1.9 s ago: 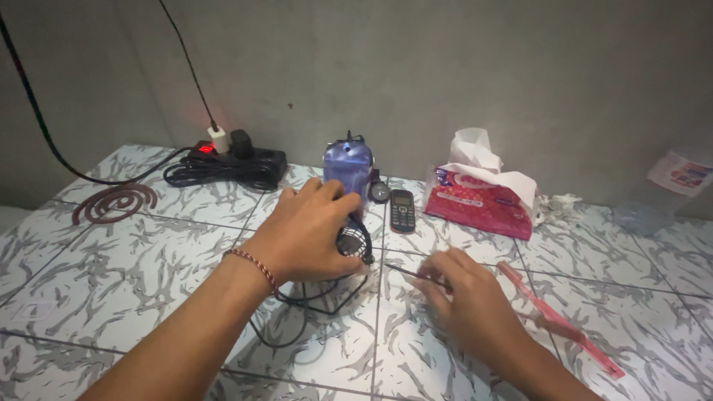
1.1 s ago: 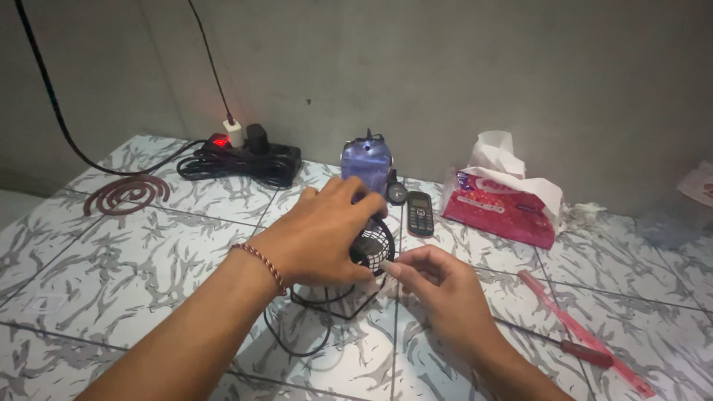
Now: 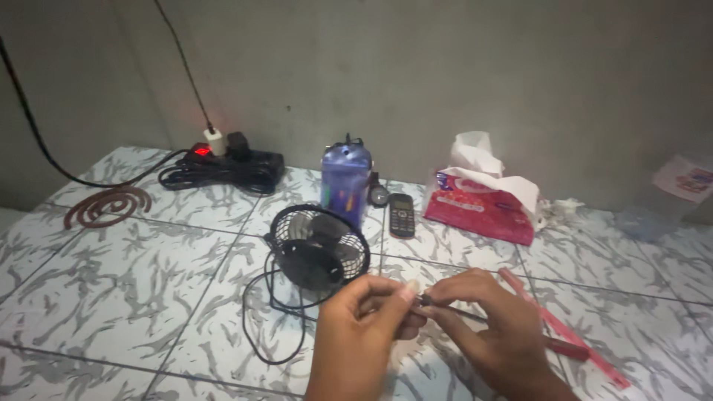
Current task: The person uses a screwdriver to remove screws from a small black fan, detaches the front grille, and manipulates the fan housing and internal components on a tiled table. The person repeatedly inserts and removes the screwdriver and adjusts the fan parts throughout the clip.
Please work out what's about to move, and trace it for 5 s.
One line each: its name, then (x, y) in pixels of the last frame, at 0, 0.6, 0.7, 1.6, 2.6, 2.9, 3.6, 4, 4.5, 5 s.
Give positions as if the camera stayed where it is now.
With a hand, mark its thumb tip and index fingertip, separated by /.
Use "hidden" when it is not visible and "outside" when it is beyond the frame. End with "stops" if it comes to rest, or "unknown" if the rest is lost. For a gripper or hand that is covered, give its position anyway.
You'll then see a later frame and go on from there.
small black screw: (423, 300) hidden hidden hidden (359, 275) (354, 275) hidden hidden hidden hidden
left hand: (407, 292)/(410, 292) (401, 300)/(413, 309) (397, 306)/(407, 316) (348, 285)/(354, 277) (344, 287)/(351, 280) (344, 287)/(350, 279) (346, 289)/(355, 283) (330, 284)/(332, 284) (330, 281)/(342, 277) (322, 280)/(347, 274)
right hand: (433, 316)/(441, 298) (420, 328)/(419, 311) (413, 335)/(414, 319) (385, 269)/(382, 265) (374, 274)/(369, 276) (368, 273)/(364, 277) (362, 276)/(356, 275) stops

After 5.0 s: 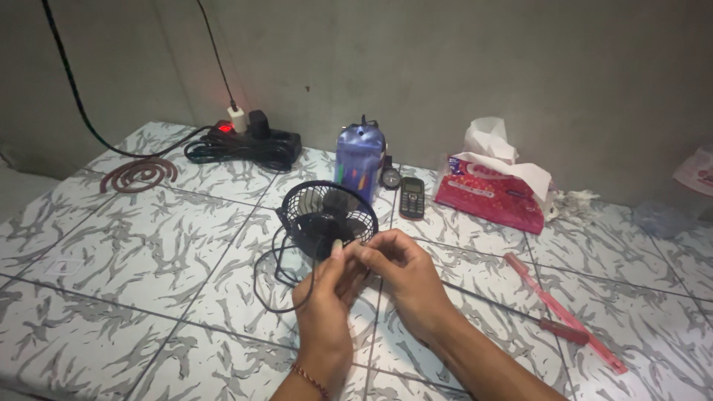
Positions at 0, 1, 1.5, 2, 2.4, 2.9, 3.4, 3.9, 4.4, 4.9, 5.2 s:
small black desk fan: (328, 221) (331, 230) (328, 232) (327, 230) (332, 230) (328, 232) (354, 256) (334, 246) (333, 255) stops
small black screw: hidden (365, 249) (361, 262) (357, 262) (354, 270) (356, 267) (358, 264) (359, 261) (361, 260) (361, 259) hidden
left hand: (335, 250)/(358, 248) (351, 269)/(362, 249) (344, 276)/(357, 265) (341, 277)/(352, 266) (336, 276)/(347, 270) (334, 281)/(350, 273) (360, 280)/(383, 186) (320, 283)/(353, 205) (319, 290)/(357, 219) stops
right hand: (368, 251)/(367, 250) (371, 261)/(367, 250) (371, 272)/(367, 260) (367, 274)/(363, 260) (363, 280)/(361, 269) (364, 282)/(358, 260) (376, 271)/(366, 263) (371, 272)/(363, 266) stops

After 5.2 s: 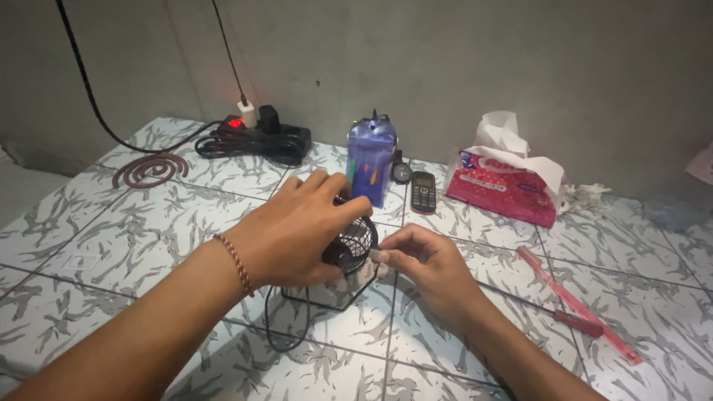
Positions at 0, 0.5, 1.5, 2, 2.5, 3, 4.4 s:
red-handled screwdriver: (524, 301) (524, 301) (500, 294) (473, 277) stops
left hand: (332, 278)/(368, 212) (336, 288)/(374, 213) (339, 273)/(374, 200) (369, 266)/(364, 222) (370, 264)/(362, 223) (370, 264)/(362, 224) (363, 275)/(381, 197)
right hand: (382, 259)/(381, 257) (383, 266)/(376, 241) (483, 306)/(488, 293) (490, 295)/(477, 277) (484, 294)/(472, 276) (485, 292)/(470, 276) (478, 291)/(469, 272)

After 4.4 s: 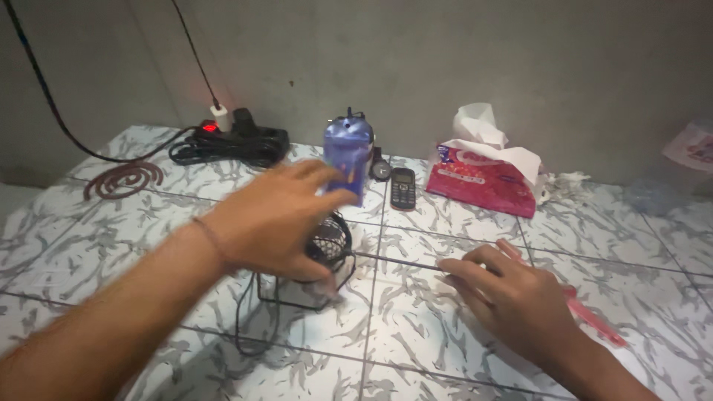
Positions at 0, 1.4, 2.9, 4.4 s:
small black desk fan: (324, 245) (316, 240) (318, 239) (303, 204)
red-handled screwdriver: (448, 270) (461, 282) (379, 269) (329, 168)
left hand: (334, 277)/(350, 196) (312, 277)/(328, 206) (310, 281)/(334, 202) (282, 263)/(285, 252)
right hand: (454, 286)/(445, 268) (425, 296)/(411, 269) (400, 278)/(395, 288) (326, 213)/(330, 202)

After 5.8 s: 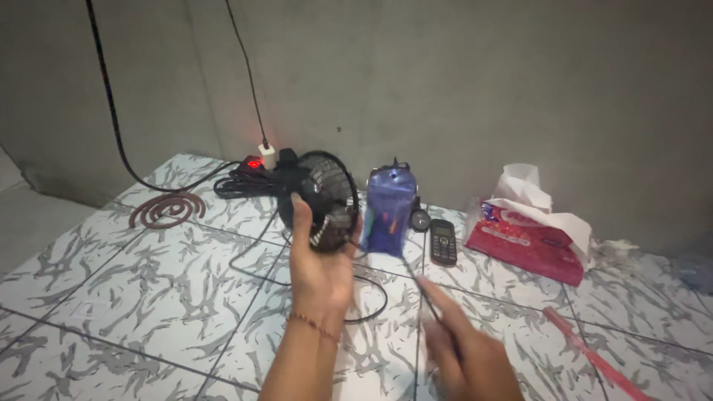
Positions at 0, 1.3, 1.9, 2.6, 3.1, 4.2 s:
small black desk fan: (319, 202) (303, 206) (305, 206) (315, 196) (315, 202) (318, 207)
red-handled screwdriver: (423, 294) (407, 324) (406, 323) (406, 332) (408, 318) (400, 294)
left hand: (295, 204)/(314, 189) (282, 204)/(295, 192) (283, 205)/(294, 194) (311, 198)/(303, 182) (315, 202)/(303, 191) (323, 204)/(298, 201)
right hand: (432, 323)/(431, 279) (434, 365)/(421, 320) (436, 368)/(419, 322) (422, 365)/(412, 318) (432, 357)/(420, 318) (440, 350)/(407, 302)

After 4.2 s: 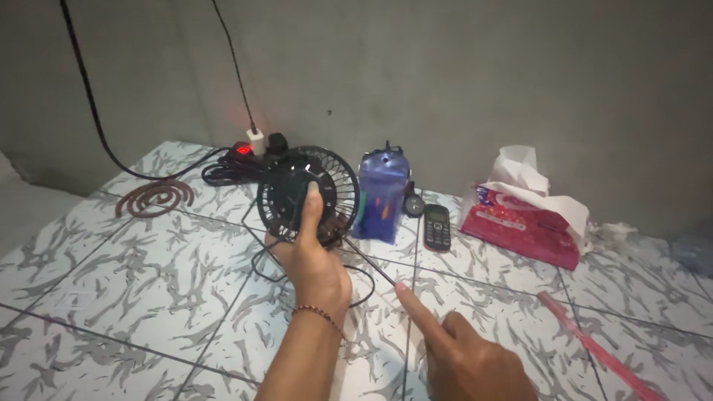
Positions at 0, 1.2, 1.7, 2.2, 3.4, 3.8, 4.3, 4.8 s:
small black desk fan: (309, 197) (320, 203) (329, 197) (330, 202) (417, 275) (414, 271) (417, 275) (418, 267)
red-handled screwdriver: (394, 285) (396, 279) (397, 290) (396, 288) hidden hidden (526, 344) hidden
left hand: (313, 194)/(289, 191) (325, 201)/(303, 195) (330, 205)/(313, 193) (334, 204)/(315, 194) (370, 233)/(370, 264) (420, 288)/(393, 252) (384, 259)/(374, 242) (414, 253)/(401, 261)
right hand: (435, 340)/(402, 293) (440, 331)/(405, 280) (416, 331)/(397, 275) (405, 309)/(389, 288) (468, 293)/(445, 242) (437, 277)/(431, 240) (485, 272)/(481, 253) (463, 248)/(451, 240)

